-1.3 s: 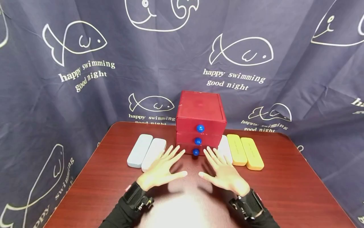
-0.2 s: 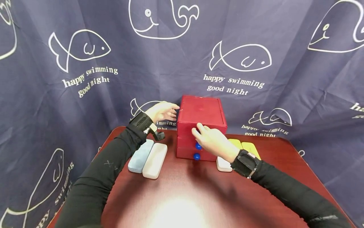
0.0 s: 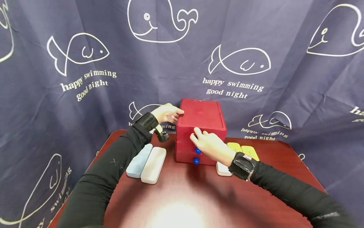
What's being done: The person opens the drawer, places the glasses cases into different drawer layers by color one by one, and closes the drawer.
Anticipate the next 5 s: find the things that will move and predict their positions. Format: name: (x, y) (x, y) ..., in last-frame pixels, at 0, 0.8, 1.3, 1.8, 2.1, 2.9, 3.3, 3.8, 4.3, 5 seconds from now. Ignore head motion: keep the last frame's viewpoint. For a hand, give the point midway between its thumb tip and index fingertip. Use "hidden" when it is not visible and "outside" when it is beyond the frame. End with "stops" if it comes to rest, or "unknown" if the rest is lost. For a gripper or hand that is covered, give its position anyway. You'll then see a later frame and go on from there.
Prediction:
red drawer with blue knob: (199, 132) (202, 140) (202, 145) (201, 146) (201, 150) stops
right hand: (195, 141) (197, 153) (198, 159) (198, 163) (198, 170) (196, 171) (236, 131) (250, 149) (250, 163) (254, 162)

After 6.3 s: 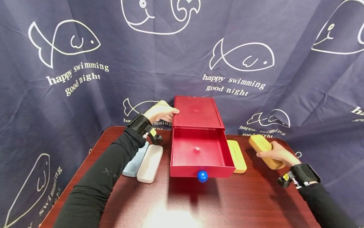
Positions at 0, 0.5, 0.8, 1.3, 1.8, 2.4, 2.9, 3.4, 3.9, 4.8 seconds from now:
yellow glasses case: (267, 152) (273, 121) (265, 112) (232, 120) (211, 136) (206, 143) (202, 146) (201, 143) (198, 142) (198, 142)
right hand: (263, 153) (270, 120) (260, 111) (226, 121) (207, 140) (207, 148) (201, 152) (200, 150) (198, 148) (206, 148)

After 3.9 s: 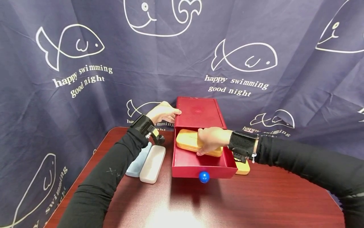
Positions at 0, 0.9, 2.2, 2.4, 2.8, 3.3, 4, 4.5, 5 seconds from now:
right hand: (200, 149) (207, 148) (205, 136) (208, 133) (213, 129) (229, 125) (242, 136) (238, 152) (235, 160)

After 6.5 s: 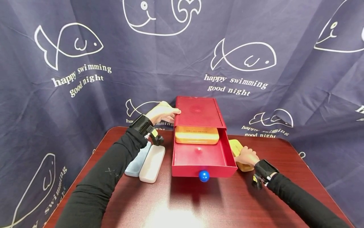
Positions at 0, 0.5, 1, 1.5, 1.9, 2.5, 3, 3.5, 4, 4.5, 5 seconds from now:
yellow glasses case: (242, 155) (244, 154) (247, 152) (252, 141) (257, 125) (245, 127) (232, 139) (222, 145) (217, 149) (210, 151) (204, 150)
right hand: (238, 158) (239, 156) (244, 156) (248, 143) (253, 127) (239, 128) (227, 142) (221, 151) (216, 155) (210, 156) (204, 155)

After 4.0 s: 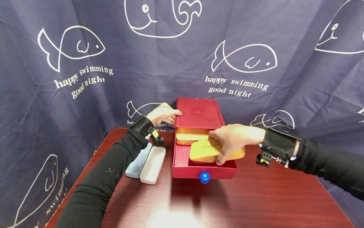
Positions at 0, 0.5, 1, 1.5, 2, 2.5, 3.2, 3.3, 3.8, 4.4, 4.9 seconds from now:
yellow glasses case: (217, 150) (211, 153) (202, 152) (199, 152) (199, 151) (199, 152) (200, 155) (200, 155) (200, 155) (200, 156) (198, 150)
right hand: (216, 156) (210, 158) (205, 156) stops

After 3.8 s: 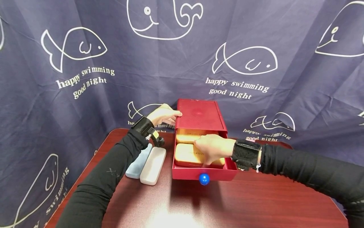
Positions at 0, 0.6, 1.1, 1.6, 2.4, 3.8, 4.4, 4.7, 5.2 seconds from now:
red drawer with blue knob: (202, 156) (202, 156) (202, 156) (202, 156) (202, 155) (201, 149) (201, 147) (201, 146) (200, 142)
right hand: (201, 160) (201, 160) (203, 159) (197, 167) (199, 183) (196, 164) (195, 162) (195, 159) (193, 151)

